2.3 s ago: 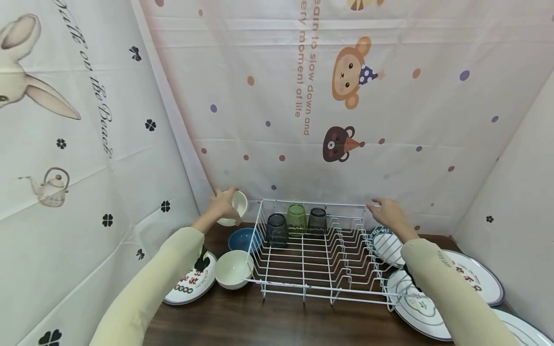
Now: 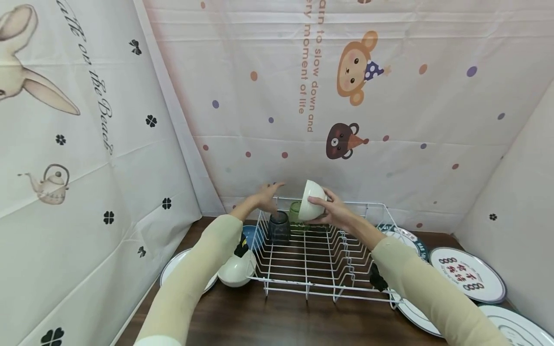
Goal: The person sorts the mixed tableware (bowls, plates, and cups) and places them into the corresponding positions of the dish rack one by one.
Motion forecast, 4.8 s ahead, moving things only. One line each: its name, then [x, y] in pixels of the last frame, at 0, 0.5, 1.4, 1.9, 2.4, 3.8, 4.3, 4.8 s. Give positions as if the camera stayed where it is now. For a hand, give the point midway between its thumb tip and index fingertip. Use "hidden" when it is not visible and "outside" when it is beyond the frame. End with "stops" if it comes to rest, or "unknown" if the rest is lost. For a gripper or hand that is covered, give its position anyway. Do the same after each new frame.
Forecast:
small white bowl: [313, 201] [320, 211] [315, 240] stops
left hand: [282, 200] [261, 217] [258, 220] [259, 220] [258, 220] [258, 215] [258, 222] [260, 220]
right hand: [314, 193] [320, 202] [309, 241] stops

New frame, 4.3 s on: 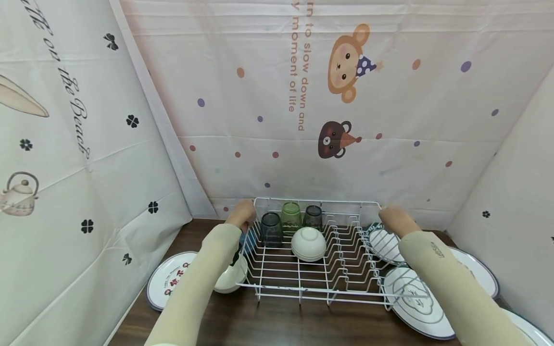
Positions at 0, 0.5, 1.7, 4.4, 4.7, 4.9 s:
blue bowl: [247, 239] [247, 239] [241, 240] [278, 212] stops
left hand: [249, 224] [251, 223] [248, 241] [282, 213] stops

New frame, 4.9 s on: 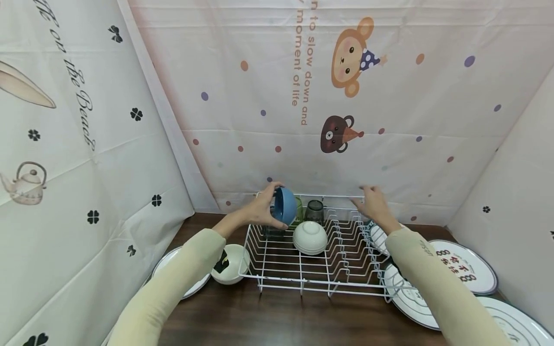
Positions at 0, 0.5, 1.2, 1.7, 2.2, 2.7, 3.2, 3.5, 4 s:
blue bowl: [284, 206] [294, 207] [301, 210] [305, 209] [293, 220] [279, 234] [276, 253] stops
left hand: [288, 206] [295, 205] [304, 206] [285, 207] [255, 212] stops
right hand: [359, 195] [304, 193] [306, 199] [309, 197] [294, 209] [276, 227] [268, 257] stops

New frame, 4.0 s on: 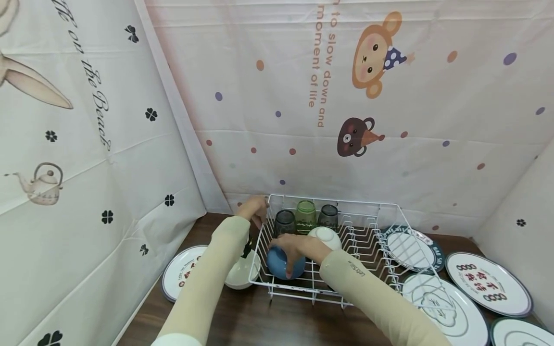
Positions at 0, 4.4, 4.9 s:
left hand: [267, 216] [245, 276] [244, 266]
right hand: [277, 265] [420, 236] [420, 236]

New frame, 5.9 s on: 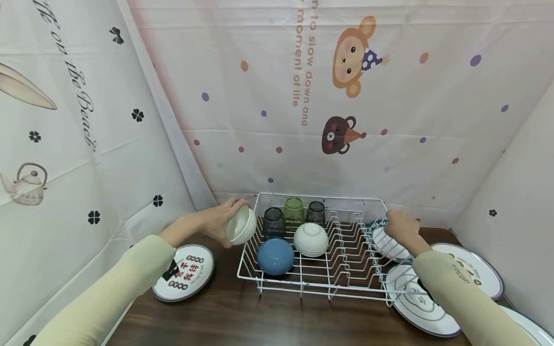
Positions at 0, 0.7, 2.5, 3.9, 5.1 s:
larger white bowl: [241, 225] [278, 215] [312, 215] [308, 261] [311, 277]
left hand: [240, 227] [277, 217] [256, 209] stops
right hand: [392, 226] [311, 206] [313, 205] [303, 263] [304, 277]

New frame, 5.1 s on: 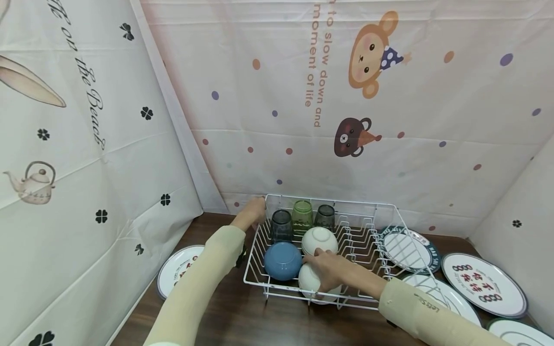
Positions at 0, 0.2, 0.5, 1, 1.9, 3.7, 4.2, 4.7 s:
left hand: [264, 215] [264, 216] [263, 216] [262, 216] [263, 217] [229, 237] [202, 256] [203, 255]

